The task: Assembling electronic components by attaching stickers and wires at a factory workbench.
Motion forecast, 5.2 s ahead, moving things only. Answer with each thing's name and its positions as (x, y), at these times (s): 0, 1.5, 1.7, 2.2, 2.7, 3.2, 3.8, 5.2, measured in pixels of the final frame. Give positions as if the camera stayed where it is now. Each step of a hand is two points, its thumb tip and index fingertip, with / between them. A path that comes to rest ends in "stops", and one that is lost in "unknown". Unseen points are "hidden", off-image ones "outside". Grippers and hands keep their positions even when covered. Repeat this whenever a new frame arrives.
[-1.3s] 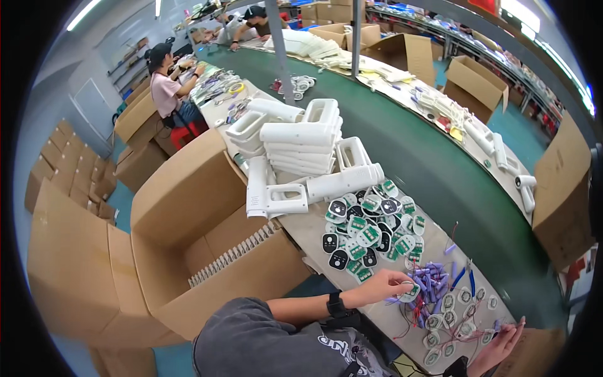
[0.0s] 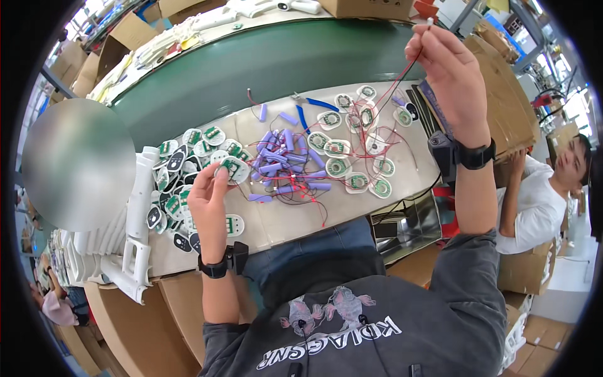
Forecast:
white oval panel with green circuit board: (235, 170) (277, 46) (287, 46) stops
small white module with red wires: (367, 115) (334, 100) (333, 93) (333, 89) hidden hidden hidden hidden
left hand: (223, 171)/(222, 162) (261, 43)/(269, 34) (270, 42)/(280, 35) (270, 46)/(280, 40) (278, 48)/(283, 42) (281, 51)/(281, 43) stops
right hand: (427, 45)/(407, 32) (322, 48)/(317, 37) (317, 49)/(314, 39) (311, 51)/(309, 39) (309, 51)/(309, 42) stops

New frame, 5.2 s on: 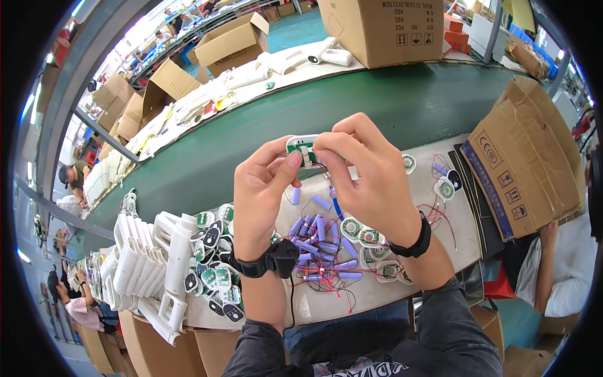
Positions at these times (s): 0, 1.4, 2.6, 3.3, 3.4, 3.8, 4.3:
white oval panel with green circuit board: (304, 151) (311, 151) (334, 133) (339, 128) (323, 133) (300, 142) (267, 144)
left hand: (299, 153)/(302, 140) (306, 152)/(305, 141) (328, 160)/(310, 130) (323, 159)/(308, 135) (316, 159)/(301, 135) (308, 159)/(283, 128) (274, 154)/(248, 130)
right hand: (329, 152)/(324, 145) (330, 155)/(328, 149) (364, 140)/(361, 134) (364, 132)/(359, 116) (349, 135)/(344, 109) (330, 222)/(317, 174) (313, 219)/(297, 184)

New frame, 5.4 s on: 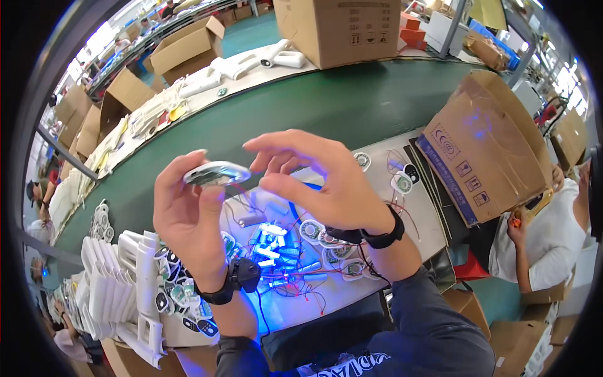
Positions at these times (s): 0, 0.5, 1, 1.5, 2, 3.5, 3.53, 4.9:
white oval panel with green circuit board: (217, 174) (245, 173) (249, 171) (393, 88) (494, 131) (390, 189) stops
small white module with red wires: hidden (293, 211) (293, 211) (334, 211) (453, 201) (418, 197) stops
purple battery with wire lead: (252, 221) (270, 211) (292, 200) (318, 187) (450, 182) (390, 163) stops
left hand: (217, 184)/(189, 156) (251, 185)/(223, 154) (256, 187)/(230, 155) (231, 185)/(216, 151) (200, 184)/(201, 157) (234, 173)/(237, 150) (231, 171)/(234, 148) (130, 184)/(136, 171)
right hand: (267, 186)/(251, 148) (277, 171)/(262, 137) (276, 182)/(261, 148) (423, 112)/(411, 82) (509, 139)/(500, 126) (393, 218)/(390, 210) (393, 216)/(391, 207) (400, 224)/(399, 220)

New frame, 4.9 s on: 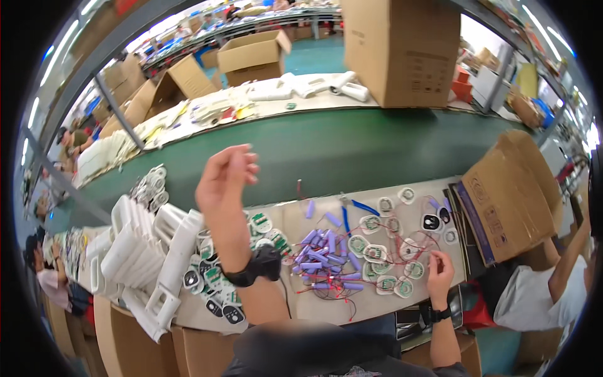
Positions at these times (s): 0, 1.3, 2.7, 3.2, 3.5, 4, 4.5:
white oval panel with green circuit board: hidden hidden hidden hidden (270, 250) (268, 247) (291, 269)
small white module with red wires: hidden hidden hidden (377, 266) (441, 277) (368, 290) (372, 284)
left hand: (245, 154)/(251, 146) (322, 160)/(326, 151) (384, 223)/(390, 235) (323, 262)/(321, 243) (274, 276)/(268, 264) (276, 259)/(269, 237) (301, 278)/(296, 254)
right hand: (435, 259)/(434, 256) (405, 277)/(408, 264) (418, 208)/(400, 205) (498, 228)/(489, 239) (510, 237)/(503, 249) (465, 265)/(458, 276) (381, 272)/(375, 268)

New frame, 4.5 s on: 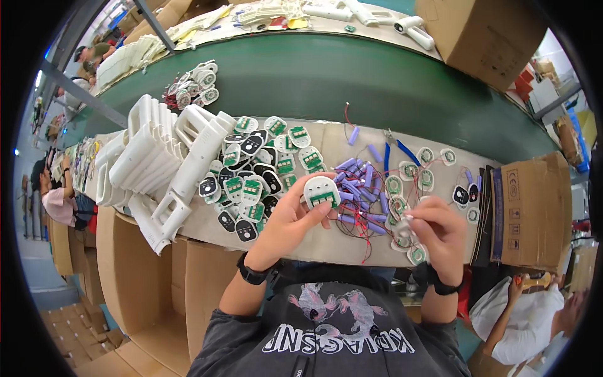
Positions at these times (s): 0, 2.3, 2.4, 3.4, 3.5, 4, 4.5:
white oval panel with green circuit board: (321, 193) (334, 221) (333, 222) (317, 222) (311, 216) (323, 179) (329, 201)
small white module with red wires: (400, 231) (402, 239) (402, 239) (389, 217) (394, 216) (397, 224) hidden
left hand: (329, 206)/(329, 178) (328, 230)/(332, 216) (324, 232)/(331, 218) (308, 229)/(315, 216) (302, 222)/(309, 208) (313, 181)/(326, 174) (312, 208)/(322, 193)
right hand: (413, 221)/(409, 215) (375, 202)/(368, 195) (380, 165)/(378, 161) (420, 167)/(421, 165) (469, 201)/(468, 196) outside (443, 303)/(446, 302)

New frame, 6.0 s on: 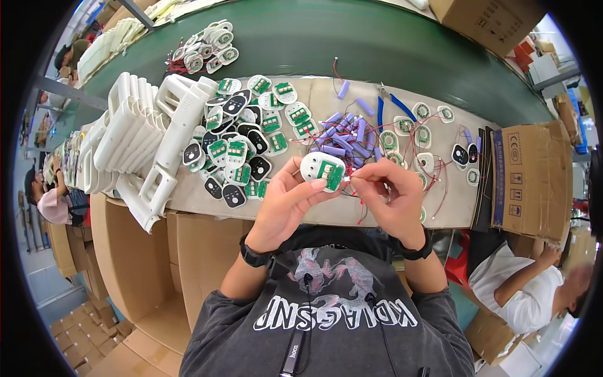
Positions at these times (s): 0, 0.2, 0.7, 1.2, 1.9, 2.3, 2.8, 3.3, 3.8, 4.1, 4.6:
white oval panel with green circuit board: (322, 172) (329, 175) (327, 174) (319, 168) (331, 176) (336, 180) (331, 181) stops
left hand: (319, 179)/(322, 161) (324, 183)/(323, 162) (327, 186)/(328, 164) (315, 176)/(316, 151) (322, 183)/(320, 158) (330, 189)/(328, 167) (325, 182)/(326, 164) (320, 181)/(319, 165) (320, 185)/(318, 170) (320, 182)/(320, 168) (318, 179)/(321, 164)
right hand: (358, 184)/(359, 175) (351, 182)/(355, 175) (352, 180)/(354, 174) (366, 171)/(365, 168) (384, 181)/(387, 171) (352, 183)/(354, 174) (351, 184)/(349, 175) (345, 182)/(341, 175) stops

